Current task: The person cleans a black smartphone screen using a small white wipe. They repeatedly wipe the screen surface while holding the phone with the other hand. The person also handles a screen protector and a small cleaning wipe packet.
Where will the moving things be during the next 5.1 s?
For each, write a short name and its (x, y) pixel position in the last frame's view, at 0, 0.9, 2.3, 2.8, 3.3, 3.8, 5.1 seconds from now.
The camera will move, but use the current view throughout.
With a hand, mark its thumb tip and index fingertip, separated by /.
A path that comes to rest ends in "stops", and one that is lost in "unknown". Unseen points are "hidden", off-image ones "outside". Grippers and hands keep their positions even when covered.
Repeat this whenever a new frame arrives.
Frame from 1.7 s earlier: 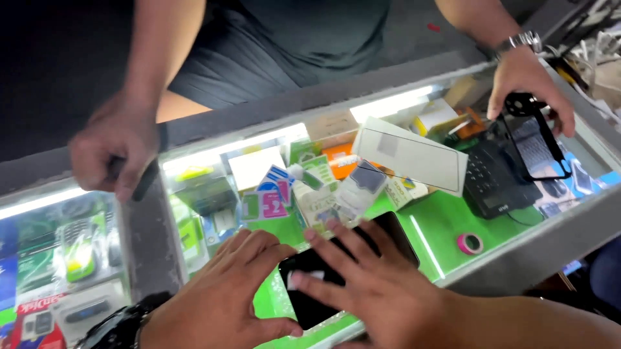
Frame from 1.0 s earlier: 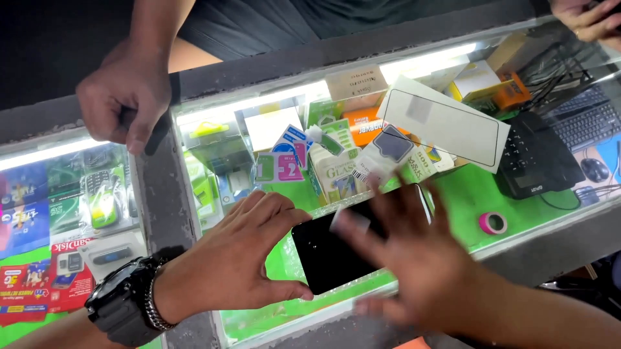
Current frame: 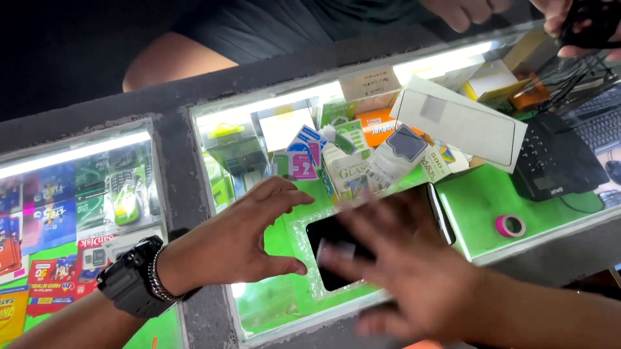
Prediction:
small white wipe: (330, 252) (328, 250) (439, 211) (426, 186) (391, 186) (372, 191) (331, 263)
left hand: (306, 272)/(314, 202) (305, 272)/(313, 200) (295, 269)/(311, 212) (302, 256)/(318, 221) (309, 253)/(317, 222) (310, 250)/(315, 221) (301, 250)/(307, 215)
right hand: (357, 330)/(322, 253) (356, 326)/(324, 252) (459, 288)/(436, 211) (424, 257)/(430, 182) (399, 266)/(394, 186) (393, 277)/(371, 194) (364, 281)/(332, 262)

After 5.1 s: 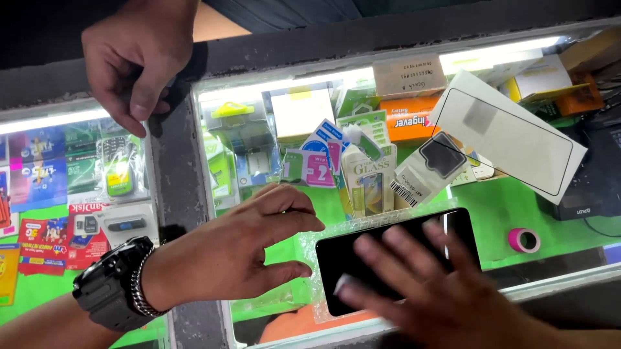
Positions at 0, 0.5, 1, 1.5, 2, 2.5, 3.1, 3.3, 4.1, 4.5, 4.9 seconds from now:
small white wipe: (343, 285) (407, 221) (460, 226) (441, 249) (359, 264) (436, 262) (452, 207) (414, 219) (404, 216) (452, 209) (451, 249)
left hand: (312, 274)/(323, 232) (313, 278)/(325, 233) (308, 265)/(320, 245) (309, 258)/(319, 249) (307, 264)/(319, 248) (312, 260)/(325, 244) (308, 260)/(327, 241) (309, 260)/(326, 240) (311, 262)/(327, 237) (320, 287)/(335, 232) (344, 325)/(325, 233)
right hand: (378, 311)/(344, 285) (407, 325)/(412, 229) (457, 326)/(462, 238) (459, 267)/(436, 254) outside/(355, 278) outside/(442, 275) (447, 296)/(467, 212) (431, 322)/(431, 227) (413, 313)/(420, 224) (460, 302)/(468, 218) (484, 348)/(466, 252)

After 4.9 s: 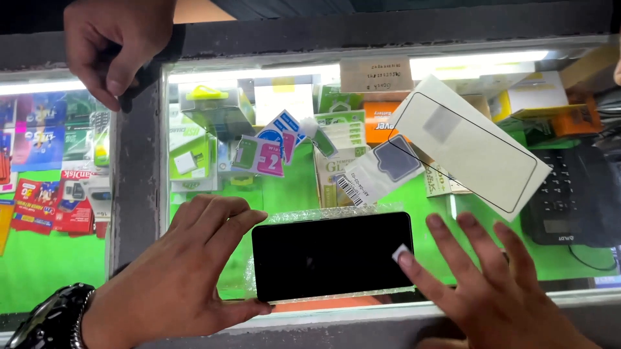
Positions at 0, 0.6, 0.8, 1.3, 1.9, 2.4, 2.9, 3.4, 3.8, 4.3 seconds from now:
small white wipe: (401, 254) (327, 263) (272, 274) (307, 208) (335, 195) stops
black-edged glass screen protector: (463, 152) (463, 152) (463, 152) (463, 152) (463, 143) (465, 143) (441, 99) (344, 98) (348, 95) (343, 115)
left hand: (270, 310)/(262, 219) (266, 308)/(256, 224) (255, 309)/(245, 227) (239, 308)/(224, 212) (227, 244)/(222, 197) (223, 226)/(210, 184) (274, 162)/(282, 163) (268, 105)/(278, 102) (255, 102)/(270, 93) (229, 97)/(246, 107)
right hand: outside/(405, 256) (348, 346)/(317, 262) outside/(254, 280) (330, 292)/(294, 213) (481, 199)/(506, 115) (484, 191)/(500, 125) (455, 119)/(447, 124) (387, 115)/(400, 59) (390, 153)/(408, 44) (391, 156)/(400, 58)

